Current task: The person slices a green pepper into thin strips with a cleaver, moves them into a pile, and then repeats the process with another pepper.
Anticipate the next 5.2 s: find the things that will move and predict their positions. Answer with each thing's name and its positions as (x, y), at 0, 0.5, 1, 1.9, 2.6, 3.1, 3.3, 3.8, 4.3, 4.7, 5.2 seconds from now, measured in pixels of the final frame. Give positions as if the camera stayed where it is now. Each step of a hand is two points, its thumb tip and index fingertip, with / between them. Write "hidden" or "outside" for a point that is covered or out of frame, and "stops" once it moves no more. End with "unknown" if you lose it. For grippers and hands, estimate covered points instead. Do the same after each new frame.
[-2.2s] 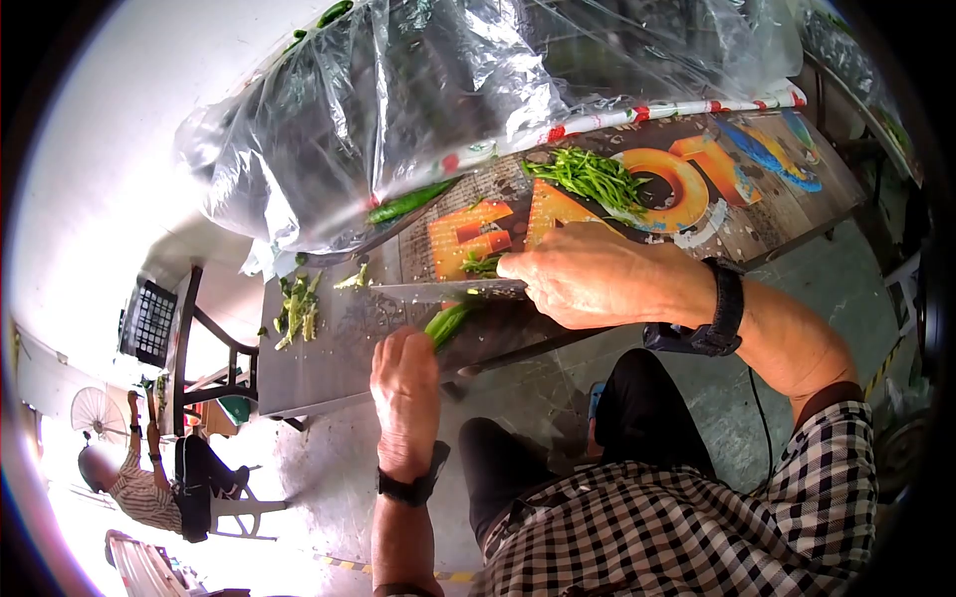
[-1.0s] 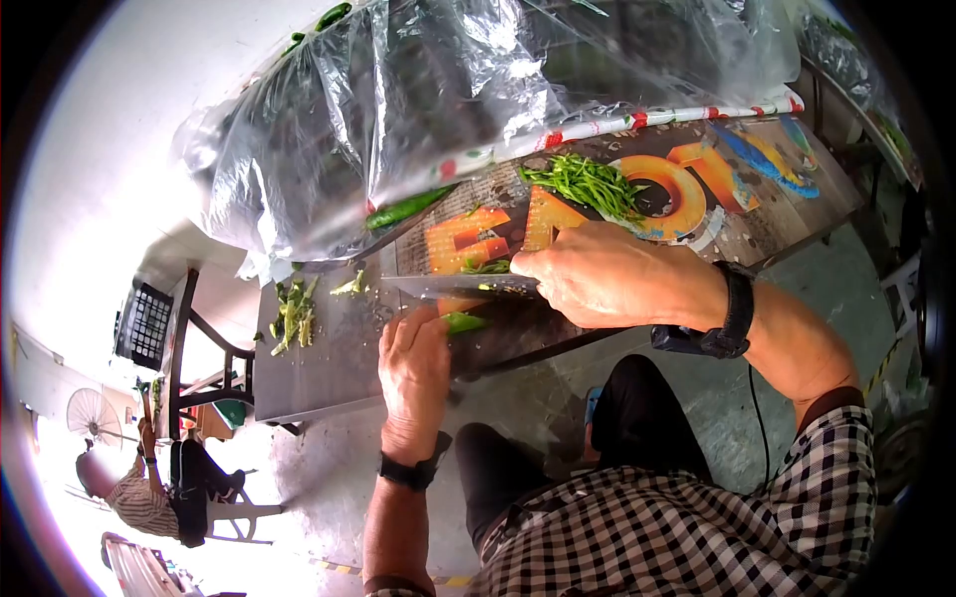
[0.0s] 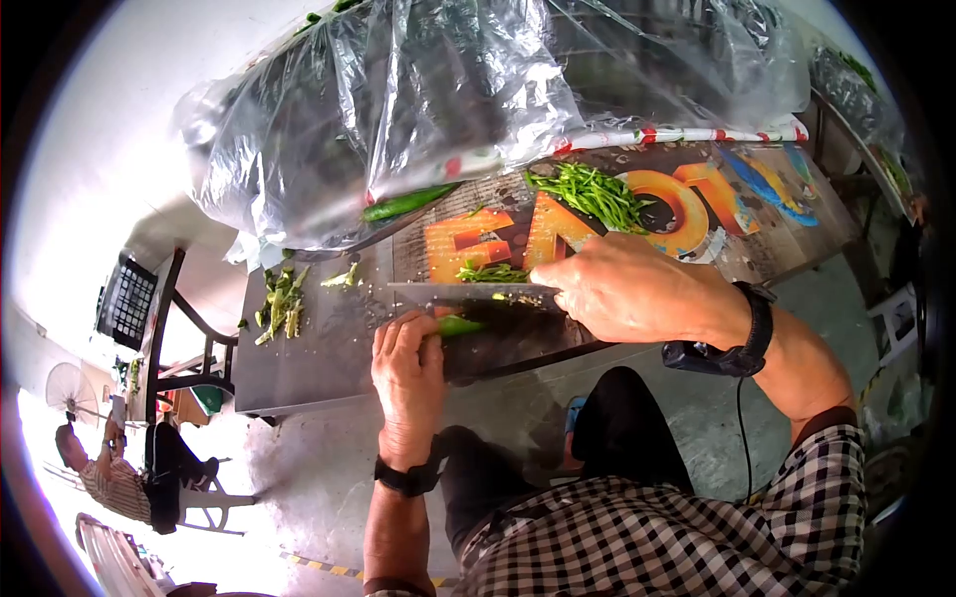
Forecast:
steel cleaver: (481, 293) (516, 276) (545, 275) (598, 179) (539, 284) (522, 292) (520, 293) (517, 295) (499, 293) (474, 291) (507, 298)
green pepper piece: (453, 325) (454, 326) (457, 326) (459, 324) (499, 307) stops
small bunch of pepper strips: (491, 273) (509, 283) (526, 293) (570, 205) hidden hidden hidden hidden hidden hidden hidden
left hand: (434, 341)/(433, 327) (433, 340)/(435, 325) (434, 338)/(437, 323) (439, 334)/(441, 322) (478, 317)/(481, 311) (482, 326)/(484, 311) (479, 323)/(483, 306) (482, 328)/(487, 313) stops
right hand: (567, 298)/(567, 290) (593, 284)/(586, 278) (617, 278)/(620, 276) (648, 199)/(641, 193) (615, 294)/(611, 290) (610, 309)/(611, 302) (606, 309)/(609, 301) (607, 322)/(606, 307) (593, 326)/(583, 305) (559, 307)/(560, 298) (596, 317)/(592, 300)

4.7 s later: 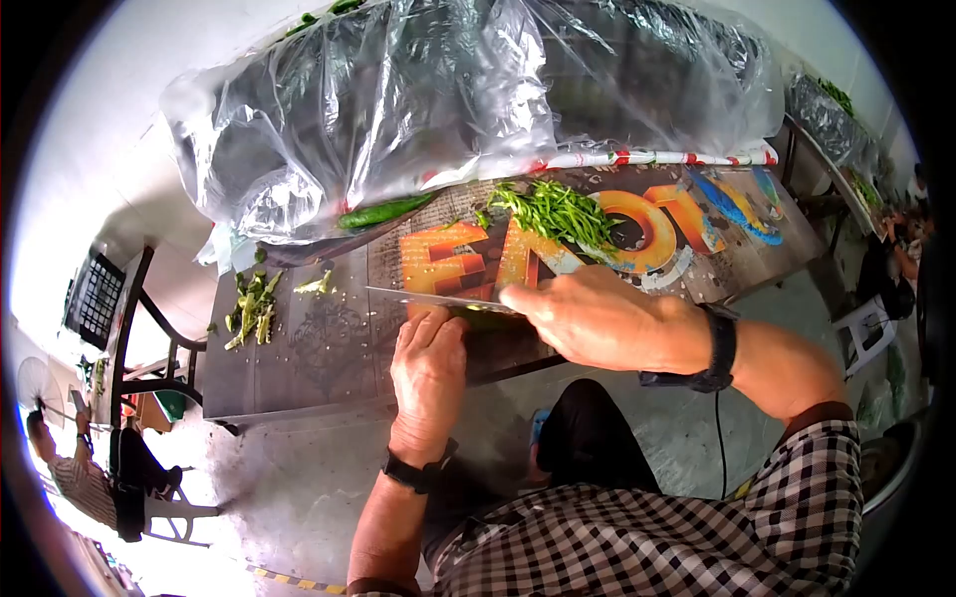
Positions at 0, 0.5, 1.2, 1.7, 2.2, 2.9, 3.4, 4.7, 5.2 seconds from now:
steel cleaver: (454, 301) (486, 309) (432, 298) (500, 293) (490, 308) (458, 304) (488, 307) (420, 305) (493, 298)
left hand: (456, 339)/(460, 323) (456, 337)/(459, 327) (456, 337)/(461, 325) (459, 337)/(459, 330) (458, 337)/(459, 331) (452, 340)/(458, 327) (450, 341)/(455, 330) (437, 346)/(441, 333) (437, 342)/(442, 335)
right hand: (536, 318)/(536, 310) (571, 328)/(567, 312) (507, 322)/(511, 314) (577, 314)/(570, 293) (571, 327)/(563, 307) (529, 322)/(527, 316) (565, 313)/(567, 314) (498, 319)/(501, 315) (570, 318)/(566, 300)

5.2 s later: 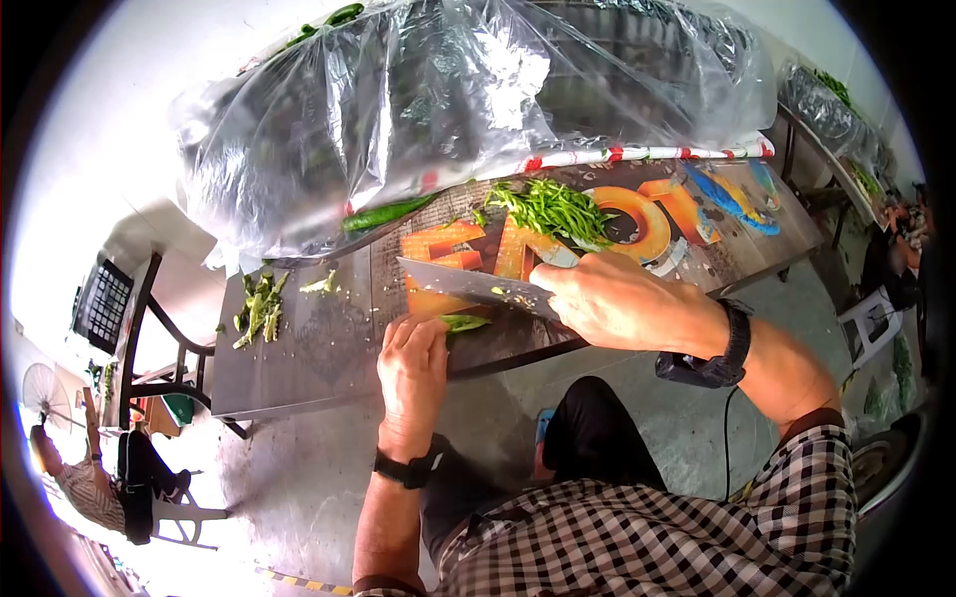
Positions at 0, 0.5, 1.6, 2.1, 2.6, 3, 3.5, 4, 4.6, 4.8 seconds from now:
steel cleaver: (487, 290) (476, 303) (420, 302) (468, 302) (464, 305) (416, 302) (472, 296) (467, 304) (410, 306) (471, 290)
right hand: (562, 307)/(557, 290) (556, 307)/(553, 304) (498, 310)/(503, 307) (551, 310)/(557, 309) (546, 312)/(552, 308) (494, 317)/(494, 308) (549, 312)/(542, 291) (546, 308)/(549, 307) (489, 311)/(491, 307) (544, 302)/(544, 291)

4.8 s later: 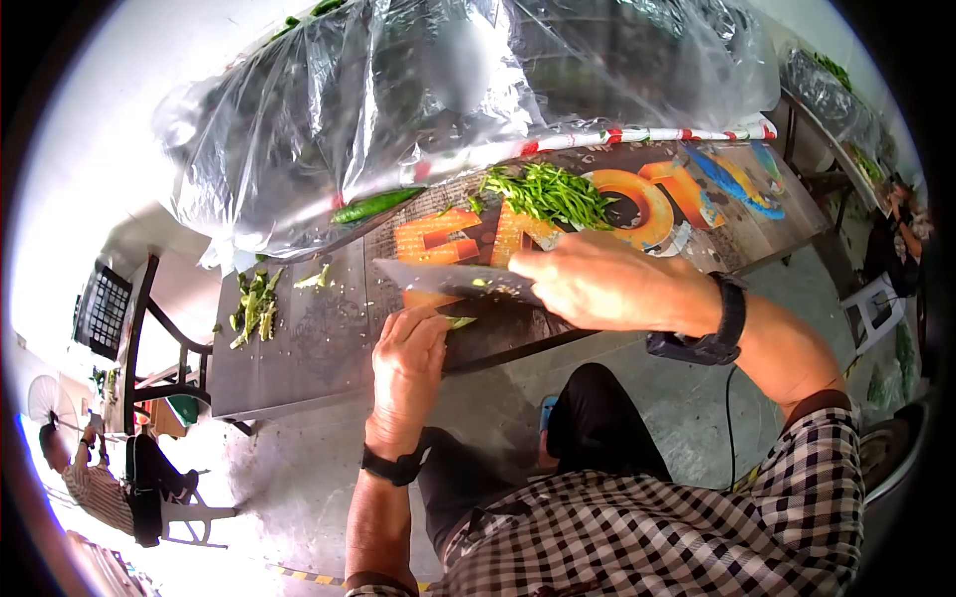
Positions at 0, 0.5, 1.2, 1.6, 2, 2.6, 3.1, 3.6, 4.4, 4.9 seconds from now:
steel cleaver: (466, 282) (473, 277) (462, 297) (467, 275) (484, 266) (506, 219) (463, 262) (461, 270) (451, 265) (450, 266)
small bunch of pepper strips: (480, 271) (480, 271) (480, 271) (479, 279) (477, 286) (524, 256) (503, 232) (503, 232) (503, 232) (509, 244)
left hand: (439, 336)/(444, 322) (410, 337)/(411, 321) (431, 338)/(432, 327) (414, 319)/(420, 313) (416, 309)/(423, 299) (438, 316)/(448, 297) stops
right hand: (543, 292)/(543, 281) (546, 289)/(544, 269) (550, 305)/(553, 298) (545, 286)/(548, 270) (552, 279)/(559, 268) (577, 236)/(591, 229) (541, 269)/(545, 269) (537, 269)/(546, 273) (520, 268)/(522, 258) (514, 264)/(519, 254)

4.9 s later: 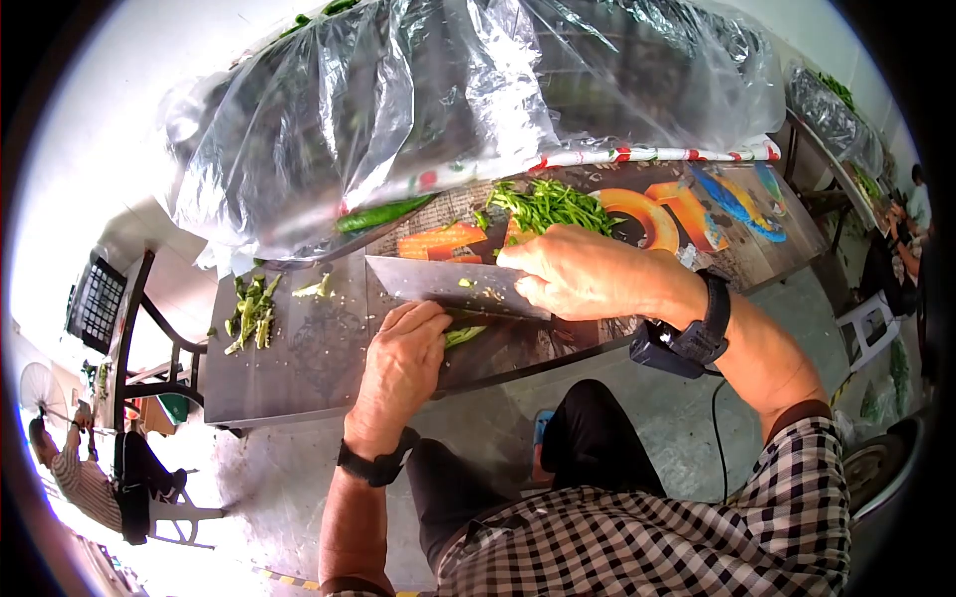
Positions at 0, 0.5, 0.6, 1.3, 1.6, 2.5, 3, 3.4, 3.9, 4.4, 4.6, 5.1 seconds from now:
steel cleaver: (459, 285) (443, 257) (474, 232) (513, 277) (579, 204) (600, 210) (623, 191) (547, 260) (514, 279) (501, 292) (501, 291) (520, 275)
green pepper piece: (460, 337) (460, 337) (460, 337) (457, 340) (449, 342) (475, 321) (473, 320) (459, 313) (469, 310) (468, 307) (466, 308) (461, 298)
large pile of pepper strips: (554, 209) (554, 209) (554, 209) (554, 209) (556, 221) (565, 227) (559, 211) stops
small bunch of pepper strips: (520, 266) (525, 276) (526, 278) (559, 246) (572, 234) (584, 241) hidden hidden hidden hidden hidden hidden
left hand: (438, 337)/(448, 317) (436, 340)/(442, 327) (427, 340)/(432, 326) (443, 349)/(441, 333) (442, 349)/(438, 335) (452, 334)/(451, 328) (449, 329)/(455, 311) (446, 324)/(451, 304) (457, 327)/(462, 315) (453, 328)/(458, 313) (452, 327)/(458, 312) (444, 310)/(450, 296)
right hand: (524, 286)/(529, 275) (506, 257)/(511, 253) (531, 242)/(542, 238) (583, 279)/(588, 286) (628, 215)/(623, 221) (657, 214)/(646, 216) (682, 217)/(667, 214) (618, 275)/(612, 270) (586, 291)/(588, 280) (577, 299)/(585, 292) (575, 298)/(583, 292) (590, 290)/(589, 279)

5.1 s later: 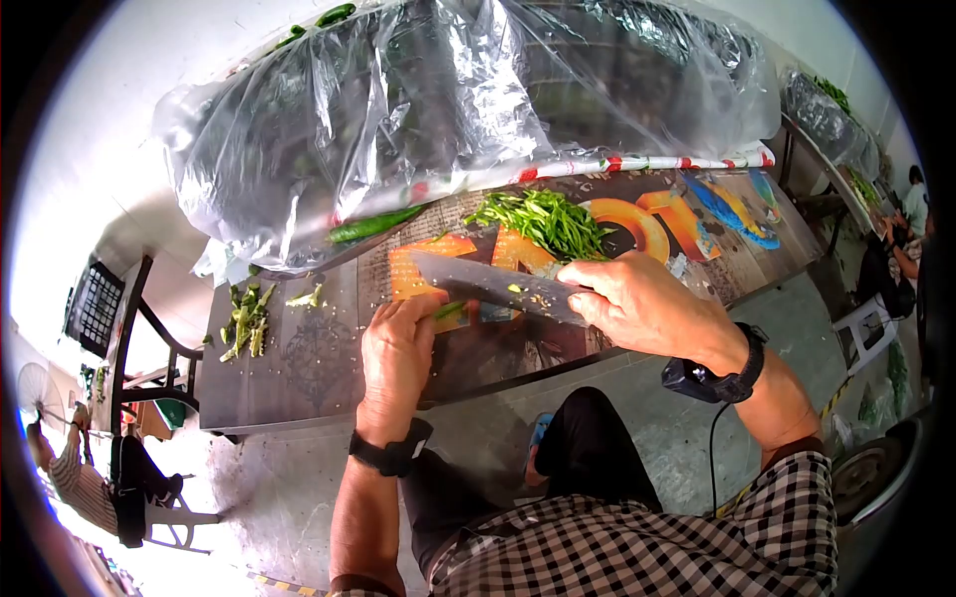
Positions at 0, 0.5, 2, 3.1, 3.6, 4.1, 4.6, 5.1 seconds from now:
steel cleaver: (505, 288) (504, 281) (497, 294) (485, 300) (484, 301) (481, 302) (475, 301) (457, 297)
right hand: (575, 303)/(575, 292) (577, 296)/(572, 283) (568, 302)/(567, 295) (554, 312)/(564, 305) (553, 312)/(563, 306) (552, 311)/(559, 307) (540, 304)/(535, 292) (523, 311)/(526, 302)

